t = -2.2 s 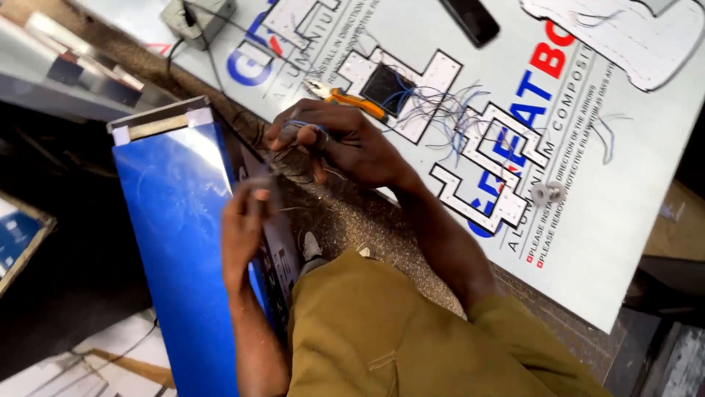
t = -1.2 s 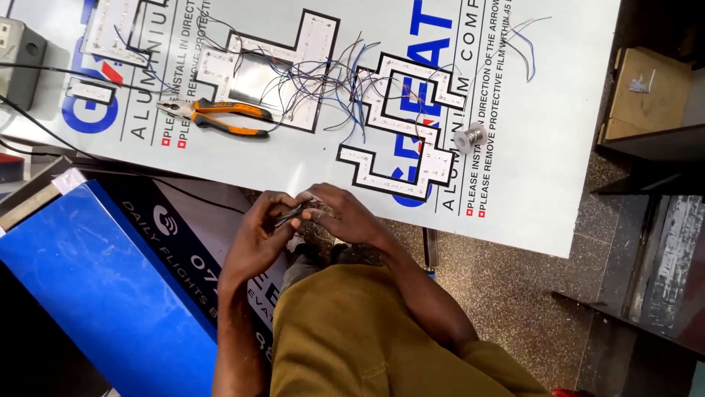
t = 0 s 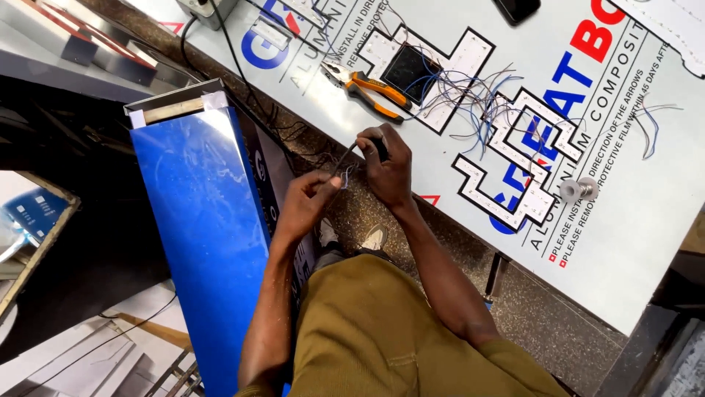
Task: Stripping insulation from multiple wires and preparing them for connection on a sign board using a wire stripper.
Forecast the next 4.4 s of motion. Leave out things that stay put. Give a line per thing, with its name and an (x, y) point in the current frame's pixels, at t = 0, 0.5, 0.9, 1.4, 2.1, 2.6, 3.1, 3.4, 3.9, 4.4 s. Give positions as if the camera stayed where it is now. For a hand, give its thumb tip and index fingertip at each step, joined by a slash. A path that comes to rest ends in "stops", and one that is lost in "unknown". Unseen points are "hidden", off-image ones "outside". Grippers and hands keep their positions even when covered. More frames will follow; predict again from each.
orange and black pliers: (367, 92) (367, 92) (367, 92) (371, 68) (355, 184) (345, 185) (348, 161) (347, 196) (384, 149) (400, 142)
black cable with thin blue and white inner wires: (346, 157) (325, 156) (277, 169) (286, 179) (334, 156) (325, 183) (328, 165) (301, 177) (327, 166) (315, 151)
left hand: (337, 179)/(337, 186) (184, 122)/(184, 129) (273, 168)/(291, 177) (291, 190)/(301, 161) (333, 182)/(346, 140) (330, 206)/(352, 160) (327, 181)/(331, 165) (300, 168)/(304, 164) (327, 165)/(330, 166) (219, 113)/(220, 119)
right hand: (361, 132)/(358, 133) (467, 196)/(453, 192) (361, 151)/(363, 158) (367, 80)/(366, 66) (361, 206)/(349, 180) (339, 198)/(325, 178) (329, 173)/(331, 163) (362, 219)/(356, 182) (376, 166)/(381, 141) (410, 185)/(400, 196)

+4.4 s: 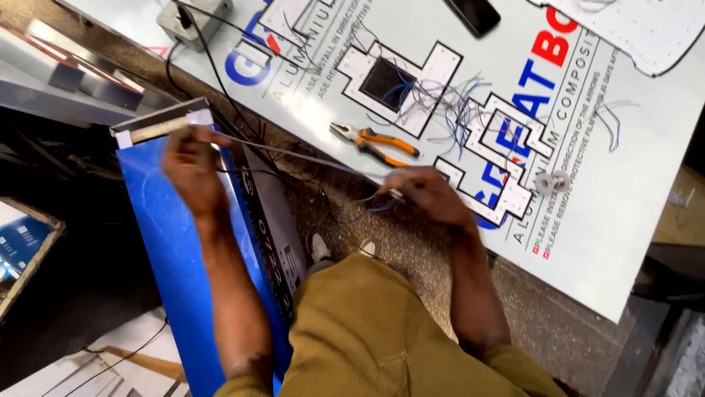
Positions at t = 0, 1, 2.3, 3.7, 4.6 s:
black cable with thin blue and white inner wires: (297, 156) (487, 160) (414, 95) (401, 81) (384, 108)
left hand: (204, 125)/(204, 130) (382, 154)/(380, 122) (415, 95)/(420, 93) (387, 84)/(395, 93) (373, 115)/(379, 117)
right hand: (391, 182)/(383, 193) (477, 153)/(464, 169) (423, 95)/(428, 89) (499, 47)/(485, 57) (500, 49)/(486, 58)

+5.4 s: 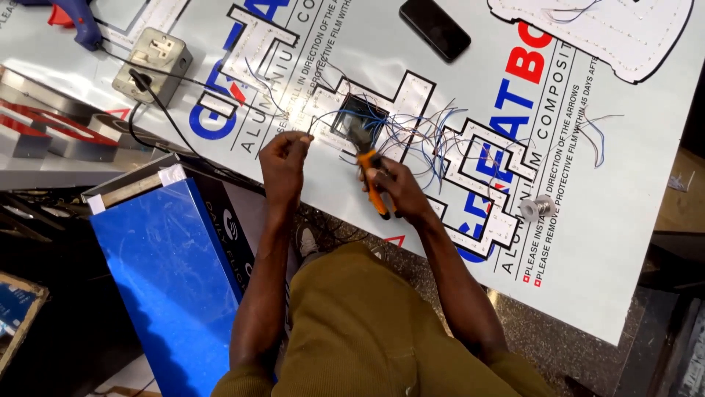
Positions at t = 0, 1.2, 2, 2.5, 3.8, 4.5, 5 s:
orange and black pliers: (369, 165) (375, 167) (382, 158) (391, 166) (444, 140) (464, 127) (379, 178)
black cable with thin blue and white inner wires: (311, 135) (354, 138) (362, 158) (355, 136) (367, 161) (345, 160) (343, 127)
left hand: (306, 137)/(312, 134) (358, 160)/(365, 133) (369, 156)/(367, 165) (356, 130)/(359, 139) (369, 160)/(371, 171) (340, 159)/(346, 162) (338, 125)/(344, 125)
right hand: (368, 169)/(359, 166) (347, 176)/(354, 173) (366, 154)/(372, 130) (369, 170)/(382, 168) (413, 145)/(421, 133) (444, 123)/(456, 107) (365, 187)/(368, 156)

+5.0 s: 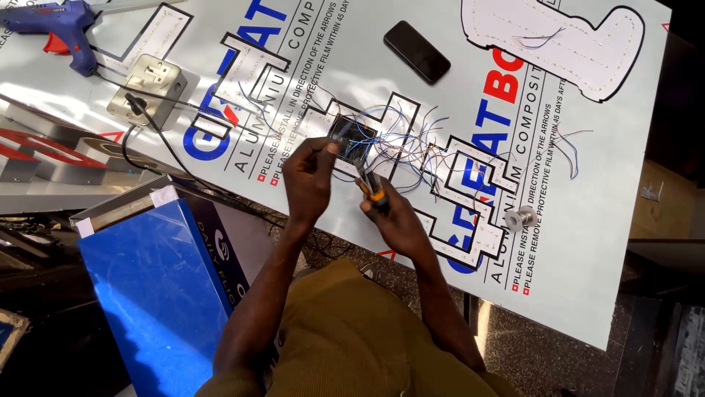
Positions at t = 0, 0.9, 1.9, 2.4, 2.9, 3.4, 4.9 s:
orange and black pliers: (373, 192) (354, 177) (362, 180) (375, 157) (374, 159) (370, 163) (423, 115)
black cable with thin blue and white inner wires: (336, 146) (340, 166) (346, 184) (326, 147) (323, 151) (307, 132) (317, 165)
left hand: (331, 144)/(337, 144) (343, 171)/(343, 177) (347, 181)/(354, 186) (323, 142)/(327, 148) (327, 145)/(332, 147) (309, 128)/(316, 128) (312, 163)/(319, 169)
right hand: (359, 202)/(361, 172) (343, 176)/(344, 181) (361, 184)/(359, 168) (387, 162)/(375, 131) (400, 166)/(378, 149) (371, 175)/(361, 153) (395, 110)/(415, 97)

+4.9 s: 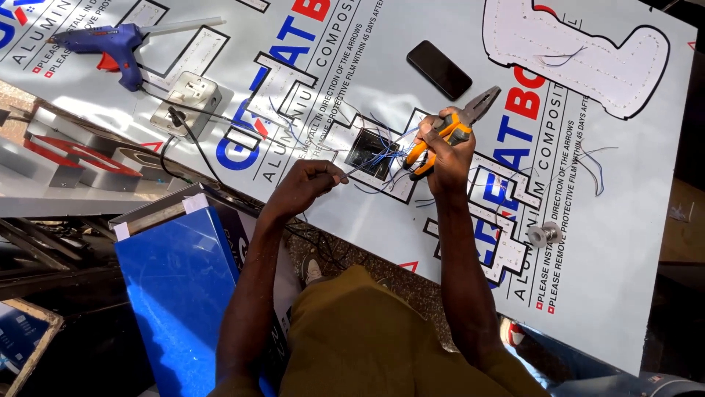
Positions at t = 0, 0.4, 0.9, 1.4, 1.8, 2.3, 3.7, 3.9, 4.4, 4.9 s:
orange and black pliers: (449, 131) (453, 135) (376, 180) (371, 195) (365, 190) (358, 178) (393, 159) (384, 156) (389, 160) (438, 189)
black cable with thin blue and white inner wires: (345, 176) (341, 161) (364, 160) (361, 180) (356, 179) (347, 175) (325, 133) (324, 107) (340, 147) (330, 190)
left hand: (341, 174)/(347, 181) (335, 164)/(344, 161) (370, 159)/(378, 142) (366, 184)/(376, 138) (363, 184)/(364, 142) (353, 177)/(355, 187) (319, 130)/(327, 134) (315, 102)/(323, 102) (313, 124)/(331, 107) (326, 197)/(340, 205)
right hand: (423, 127)/(442, 114) (442, 125)/(444, 116) (365, 190)/(365, 170) (356, 201)/(358, 193) (345, 193)/(348, 193) (349, 181)/(353, 176) (399, 160)/(383, 144) (358, 157)/(357, 143) (360, 155)/(363, 149) (410, 172)/(414, 156)

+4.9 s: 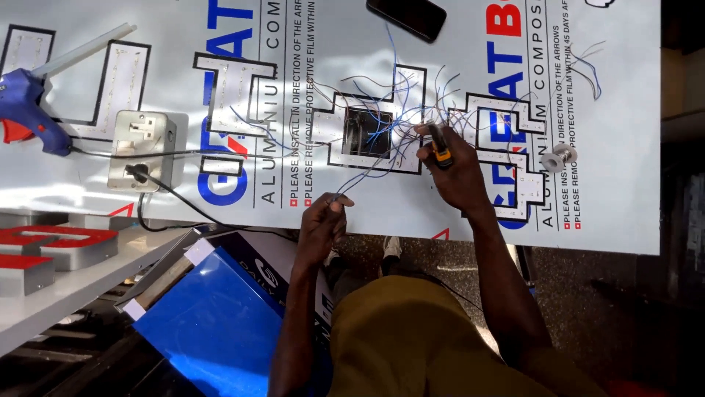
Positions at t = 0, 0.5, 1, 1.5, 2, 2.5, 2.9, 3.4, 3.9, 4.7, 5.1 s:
orange and black pliers: (439, 150) (448, 176) (466, 178) stops
black cable with thin blue and white inner wires: (339, 195) (421, 226) (590, 292) (503, 256) (496, 244) (521, 262) (536, 240) (573, 268) (565, 201) (549, 237) (553, 240)
left hand: (336, 203)/(352, 205) (420, 231)/(434, 233) (577, 295)/(577, 297) (517, 264)/(517, 262) (500, 246)/(499, 244) (522, 264)/(517, 261) (479, 260)/(467, 270) (575, 274)/(575, 277) (564, 219)/(555, 205) (527, 255)/(542, 238) (543, 258)/(547, 238)
right hand: (419, 150)/(420, 133) (440, 215)/(439, 190) (641, 277)/(630, 271) (532, 246)/(527, 251) (520, 236)/(516, 246) (572, 265)/(566, 268) outside (594, 268)/(561, 257) outside (586, 236)/(579, 226) (580, 243)/(582, 228)

